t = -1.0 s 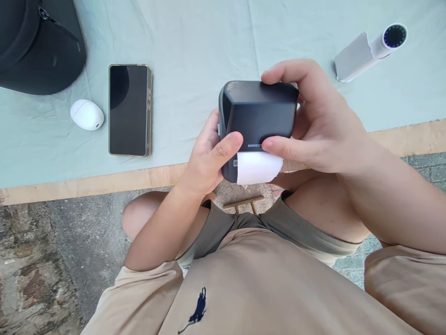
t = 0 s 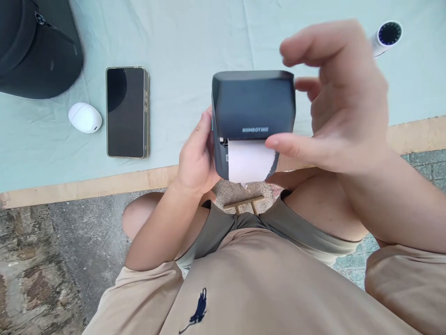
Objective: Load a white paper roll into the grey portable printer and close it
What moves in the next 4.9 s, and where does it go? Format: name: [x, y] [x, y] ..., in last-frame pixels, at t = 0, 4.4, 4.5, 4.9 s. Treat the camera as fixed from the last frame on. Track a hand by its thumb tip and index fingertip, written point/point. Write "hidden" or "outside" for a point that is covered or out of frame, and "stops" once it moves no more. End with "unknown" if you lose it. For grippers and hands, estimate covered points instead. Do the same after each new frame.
thin paper roll with wide black core: hidden [368, 49] [376, 43] [388, 48]
right hand: [271, 139]/[277, 57] [343, 72]/[374, 8] [345, 71]/outside [395, 36]/[358, 22]

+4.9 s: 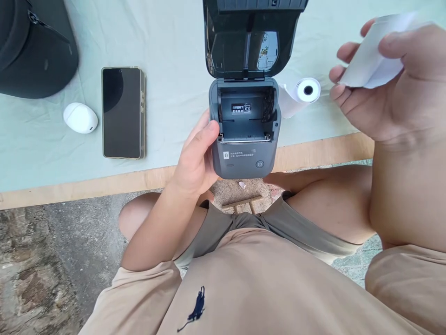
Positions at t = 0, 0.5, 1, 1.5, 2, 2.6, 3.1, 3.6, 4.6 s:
grey portable printer: [245, 125] [242, 128] [241, 130] [239, 122] [245, 124] [241, 125] [247, 132] [236, 117] [235, 115]
thin paper roll with wide black core: [380, 51] [255, 106] [241, 119] [240, 124] [248, 131] [248, 158] [248, 171] [244, 156] [237, 117]
left hand: [214, 115]/[237, 103] [219, 119]/[234, 97] [223, 123]/[232, 102] [237, 141]/[229, 111] [243, 157]/[232, 109] [236, 157]/[225, 115] [240, 139]/[240, 116] [190, 99]/[228, 88] [207, 104]/[225, 95]
right hand: [386, 39]/[351, 25] [256, 116]/[262, 106] [249, 116]/[251, 115] [252, 150]/[253, 138] unknown

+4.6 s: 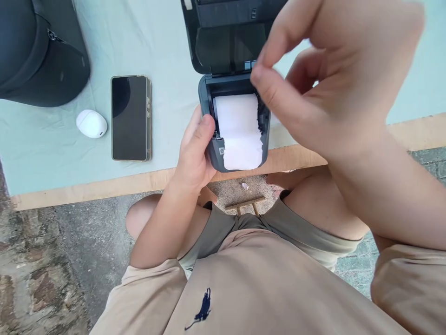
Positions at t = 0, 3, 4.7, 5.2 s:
thin paper roll with wide black core: [238, 119] hidden [331, 54] [331, 54]
thick paper roll with small core: hidden [319, 66] [235, 125] [240, 127]
left hand: [209, 108]/[225, 99] [209, 106]/[233, 100] [230, 137]/[219, 108] [236, 145]/[223, 105]
right hand: [263, 79]/[257, 79] [289, 100]/[302, 1] [247, 139]/[254, 77] [257, 118]/[267, 52]

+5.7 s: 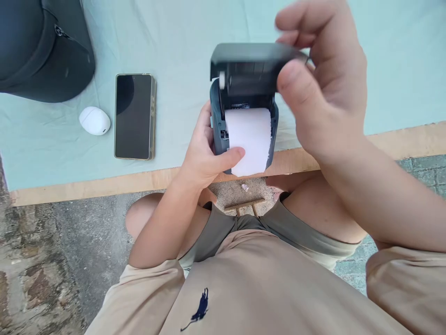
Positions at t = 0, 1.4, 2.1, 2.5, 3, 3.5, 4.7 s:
thick paper roll with small core: [248, 130] [249, 159] [244, 138] [242, 120] [245, 122] hidden [297, 110]
left hand: [244, 151]/[232, 106] [199, 104]/[236, 97] [195, 100]/[238, 92] [237, 141]/[226, 105] [222, 112]/[233, 86] [215, 108]/[234, 100] [216, 105]/[239, 106]

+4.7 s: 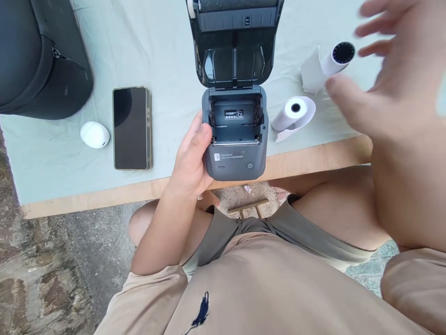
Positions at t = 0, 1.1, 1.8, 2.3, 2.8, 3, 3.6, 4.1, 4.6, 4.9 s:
grey portable printer: [236, 128] [235, 131] [227, 128] [226, 126] [227, 125] [228, 125] [232, 127] [228, 126] [232, 134] [235, 131]
thin paper roll with wide black core: [331, 63] [262, 96] [226, 124] [229, 129] [231, 132] [229, 130] [235, 131] [239, 158] [240, 168] [245, 160]
left hand: [206, 116]/[231, 114] [208, 119]/[222, 103] [199, 120]/[211, 104] [228, 158]/[209, 111] [231, 156]/[211, 113] [233, 158]/[211, 115] [234, 160]/[214, 113] [230, 155]/[213, 117] [227, 146]/[224, 116] [200, 124]/[224, 109]
right hand: [329, 88]/[353, 16] [266, 121]/[260, 79] [238, 115]/[242, 131] [250, 141]/[247, 121] [253, 142]/[245, 126] [252, 141]/[240, 138] [274, 103]/outside [253, 140]/[247, 117] [247, 146]/[250, 129] [258, 134]/[255, 122]

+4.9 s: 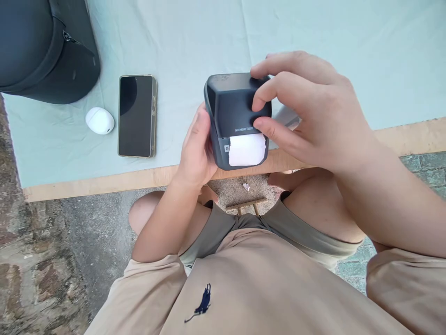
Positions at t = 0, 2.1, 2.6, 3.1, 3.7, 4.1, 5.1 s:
thin paper roll with wide black core: [247, 149] hidden [377, 40] [341, 63] stops
thick paper roll with small core: [286, 117] [286, 117] [286, 117] [286, 117] [291, 93] [272, 76] [233, 123]
left hand: [206, 110]/[229, 99] [209, 107]/[225, 97] [206, 103]/[227, 93] [210, 102]/[229, 89] [212, 103]/[230, 87] [215, 106]/[229, 91] [232, 129]/[222, 100]

